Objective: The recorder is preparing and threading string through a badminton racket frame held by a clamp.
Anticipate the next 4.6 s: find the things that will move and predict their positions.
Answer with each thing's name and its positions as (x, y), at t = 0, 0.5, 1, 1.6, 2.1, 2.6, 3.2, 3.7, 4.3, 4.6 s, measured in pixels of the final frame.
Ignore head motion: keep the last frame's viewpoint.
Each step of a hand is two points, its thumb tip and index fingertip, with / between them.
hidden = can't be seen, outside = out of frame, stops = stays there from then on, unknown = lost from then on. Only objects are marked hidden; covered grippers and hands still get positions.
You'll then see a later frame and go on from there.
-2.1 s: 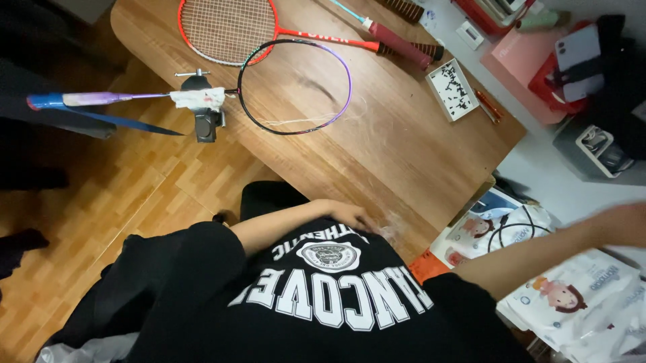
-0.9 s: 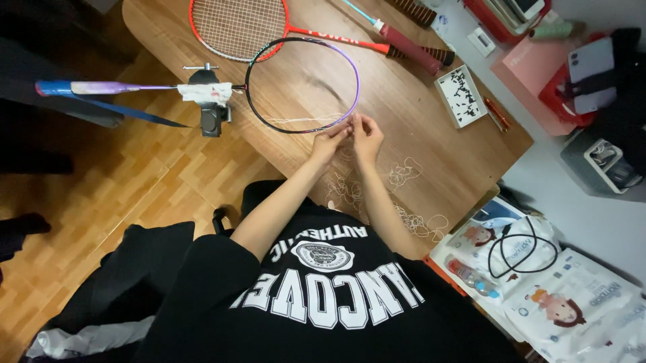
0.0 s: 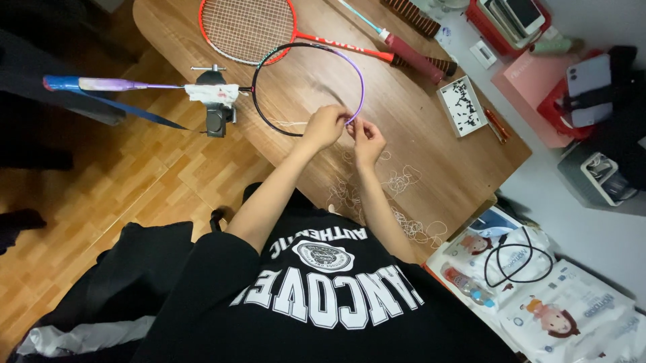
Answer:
white racket string: (389, 190) (390, 188) (389, 181) (374, 173) (367, 173) stops
left hand: (342, 120)/(351, 119) (348, 117)/(349, 115) (293, 104)/(293, 104) (241, 115)/(243, 111) (259, 132)/(258, 121) (259, 134)/(258, 118) (258, 136)/(259, 120) stops
right hand: (361, 119)/(359, 120) (358, 118)/(358, 119) (315, 114)/(320, 107) (266, 119)/(264, 116) (255, 119)/(254, 119) stops

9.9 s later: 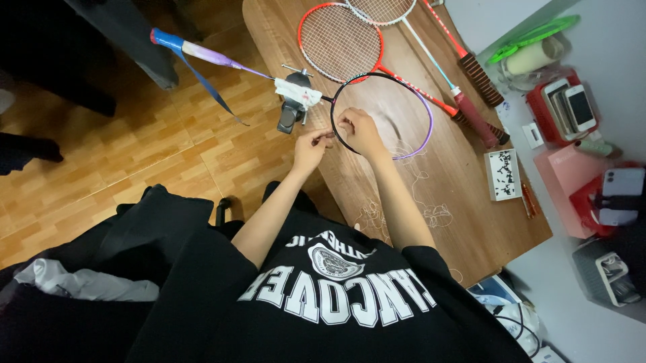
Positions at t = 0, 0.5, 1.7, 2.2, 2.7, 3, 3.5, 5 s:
white racket string: (427, 211) (427, 210) (427, 210) (428, 211) (428, 210) (425, 210) (426, 211) (418, 227)
left hand: (326, 137)/(333, 129) (326, 138)/(334, 128) (327, 140)/(335, 129) (327, 141)/(334, 129) (325, 140)/(333, 129) (327, 139)/(335, 130) (334, 133)/(333, 128) (226, 143)/(228, 133)
right hand: (337, 122)/(340, 123) (335, 122)/(338, 123) (336, 125)/(338, 124) (335, 123)/(338, 125) (336, 122)/(340, 126) (336, 124)/(338, 126) (340, 129)/(339, 127) (304, 185)/(294, 181)

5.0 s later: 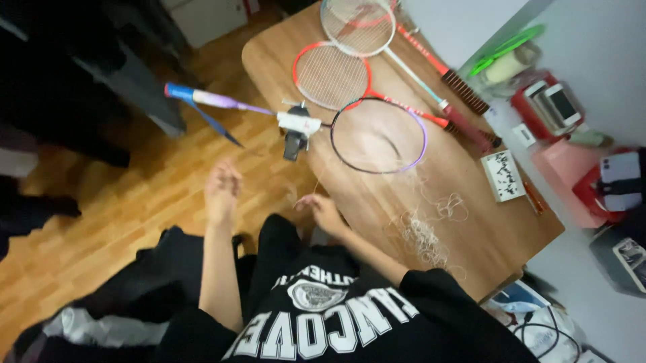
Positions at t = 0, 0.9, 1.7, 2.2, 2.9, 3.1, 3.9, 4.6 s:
white racket string: (422, 232) (424, 233) (426, 227) (420, 228) (420, 219) (421, 182) (428, 174) (424, 167)
left hand: (230, 171)/(231, 161) (243, 183)/(249, 182) (217, 186)/(225, 186) (117, 223)/(116, 224) (240, 184)/(250, 174) (186, 177)/(192, 175) (213, 184)/(218, 174) (278, 175)/(284, 175)
right hand: (308, 204)/(298, 201) (308, 149)/(301, 146) (303, 155)/(293, 154) (324, 155)/(318, 154) (292, 184)/(288, 176) (336, 150)/(326, 148) (316, 173)/(312, 168) (324, 154)/(323, 156)

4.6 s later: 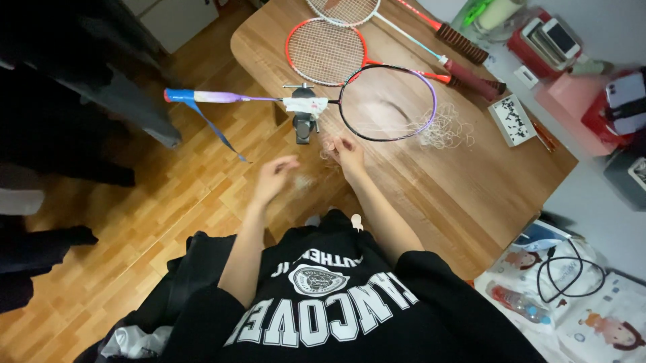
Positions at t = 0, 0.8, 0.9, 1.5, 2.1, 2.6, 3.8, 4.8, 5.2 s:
white racket string: (436, 129) (435, 137) (448, 145) (427, 142) (403, 123) (471, 175) (453, 136) (433, 145) (434, 147)
left hand: (293, 166)/(299, 164) (336, 140)/(339, 137) (332, 143)/(337, 137) (280, 147)/(286, 138) (225, 173)/(225, 166) (223, 188)/(223, 182) (293, 160)/(299, 153) (255, 237)/(247, 238) (329, 151)/(332, 151)
right hand: (333, 137)/(332, 139) (440, 123)/(449, 116) (456, 137)/(461, 135) (435, 133)/(437, 130) (444, 134)/(455, 118) (547, 185)/(551, 181) (419, 146)/(425, 140) (488, 166)/(499, 156) (424, 122)/(427, 118)

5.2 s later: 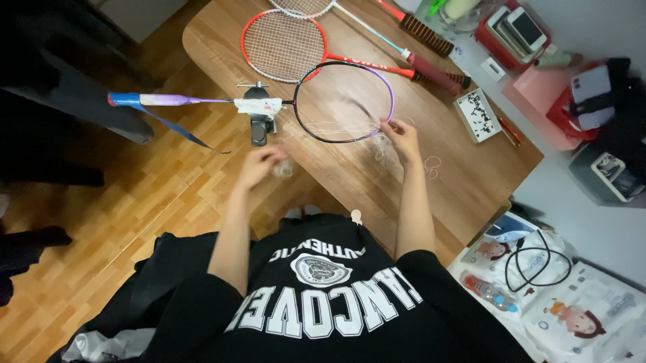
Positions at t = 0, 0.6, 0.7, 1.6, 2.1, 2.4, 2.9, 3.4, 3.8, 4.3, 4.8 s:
white racket string: (389, 149) (403, 153) (406, 153) (402, 134) (444, 158) (398, 142) (420, 172) (390, 157) (395, 153) (442, 163) (365, 128)
left hand: (282, 157)/(285, 156) (300, 126)/(303, 126) (294, 125)/(298, 125) (204, 203)/(205, 203) (213, 199)/(211, 194) (216, 198)/(212, 194) (212, 201)/(212, 195) (232, 185)/(235, 183) (207, 212)/(206, 211) (168, 233)/(171, 243) (294, 146)/(298, 144)
right hand: (379, 123)/(383, 119) (399, 138)/(398, 138) (408, 140)/(406, 141) (373, 130)/(388, 113) (493, 180)/(505, 178) (415, 140)/(426, 119) (437, 163)/(440, 162) (403, 122)/(406, 115) (401, 144)/(401, 145) (539, 238)/(533, 236) (391, 113)/(401, 94)

